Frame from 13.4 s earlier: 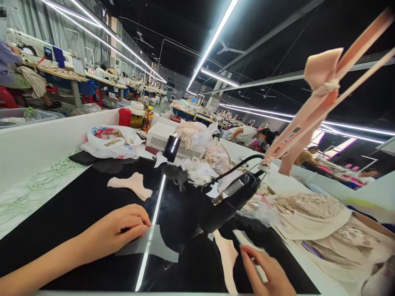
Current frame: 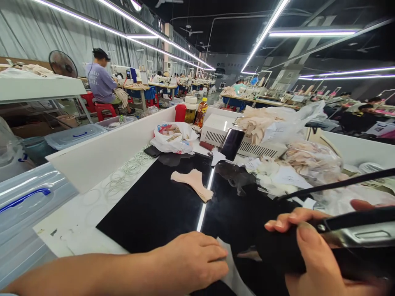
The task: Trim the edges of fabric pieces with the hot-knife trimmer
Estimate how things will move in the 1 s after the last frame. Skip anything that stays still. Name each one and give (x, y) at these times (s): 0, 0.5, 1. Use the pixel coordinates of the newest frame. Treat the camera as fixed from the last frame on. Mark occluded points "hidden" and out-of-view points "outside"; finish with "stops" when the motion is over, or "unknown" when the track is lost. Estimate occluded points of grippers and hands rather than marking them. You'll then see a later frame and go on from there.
translucent grey fabric piece: (231, 268) (238, 280) (237, 277)

